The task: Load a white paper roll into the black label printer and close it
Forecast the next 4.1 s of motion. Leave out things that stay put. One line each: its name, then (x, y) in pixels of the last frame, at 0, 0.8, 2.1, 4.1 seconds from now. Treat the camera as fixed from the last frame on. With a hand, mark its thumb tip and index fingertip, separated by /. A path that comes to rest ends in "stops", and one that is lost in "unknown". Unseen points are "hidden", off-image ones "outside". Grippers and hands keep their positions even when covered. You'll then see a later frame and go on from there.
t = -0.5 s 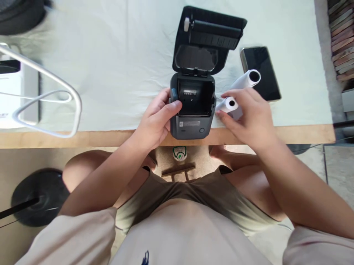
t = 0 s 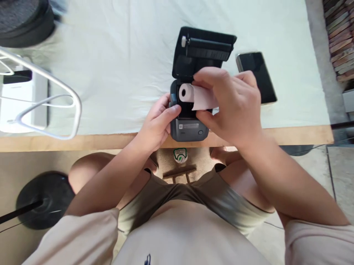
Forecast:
black label printer: (190, 109) (186, 109) (193, 108) (188, 100)
white paper roll with narrow core: (196, 96) (189, 109) hidden (191, 108)
left hand: (184, 101)/(184, 100) (187, 101)/(180, 99) (194, 126)/(187, 100) (178, 109)/(180, 94)
right hand: (204, 106)/(194, 80) (189, 121)/(191, 118) (200, 99)/(196, 84) (212, 63)/(216, 74)

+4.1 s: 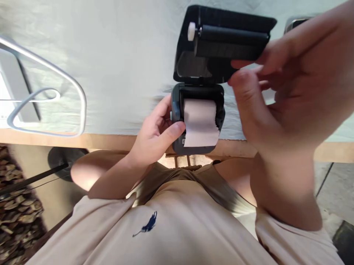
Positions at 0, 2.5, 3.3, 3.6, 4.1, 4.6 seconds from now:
black label printer: (198, 114) (192, 110) (191, 111) (192, 112) (194, 115) (198, 121)
white paper roll with wide core: hidden (323, 40) (215, 107) (197, 103) (196, 120) hidden
left hand: (183, 123)/(188, 95) (174, 122)/(181, 98) (180, 121)/(183, 94) (178, 123)/(183, 93) (195, 143)/(186, 99) (196, 156)/(187, 100)

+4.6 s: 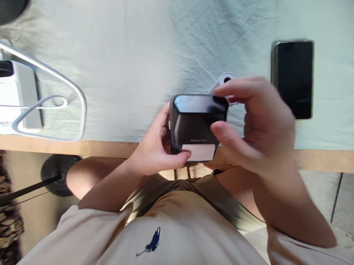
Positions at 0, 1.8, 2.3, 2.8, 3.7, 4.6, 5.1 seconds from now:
white paper roll with wide core: hidden (201, 131) (231, 108) (265, 81) stops
white paper roll with narrow core: (225, 82) (225, 82) (225, 82) (225, 82) hidden (202, 125) (200, 131)
left hand: (196, 163)/(187, 108) (185, 146)/(188, 102) (181, 137)/(179, 99) unknown
right hand: (215, 123)/(214, 97) (212, 123)/(208, 119) unknown

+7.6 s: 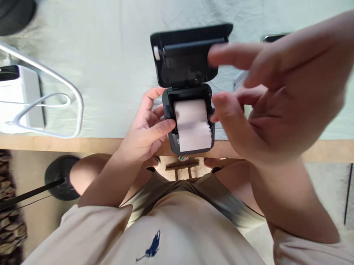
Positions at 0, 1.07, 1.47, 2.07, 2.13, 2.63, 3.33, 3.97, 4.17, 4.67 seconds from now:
black label printer: (189, 116) (194, 122) (191, 118) (193, 121) (194, 120) (194, 120) (193, 123) (198, 124) (193, 127) (192, 128)
white paper roll with wide core: (240, 79) (240, 79) (240, 79) (240, 79) (257, 76) (230, 97) (187, 130) hidden hidden hidden
white paper roll with narrow core: (192, 119) (216, 110) (271, 92) (232, 103) (232, 103) (232, 103) (232, 103) (232, 103) hidden hidden
left hand: (179, 122)/(166, 95) (183, 124)/(169, 92) (176, 120)/(168, 93) (182, 120)/(170, 95) (183, 123)/(170, 96) (180, 124)/(173, 96) (176, 122)/(174, 93) (192, 149)/(178, 89) (184, 146)/(176, 91) (180, 131)/(179, 94)
right hand: (214, 95)/(216, 100) (218, 121)/(232, 89) (245, 101)/(259, 81) (250, 86)/(265, 61) (241, 85)/(256, 55) unknown

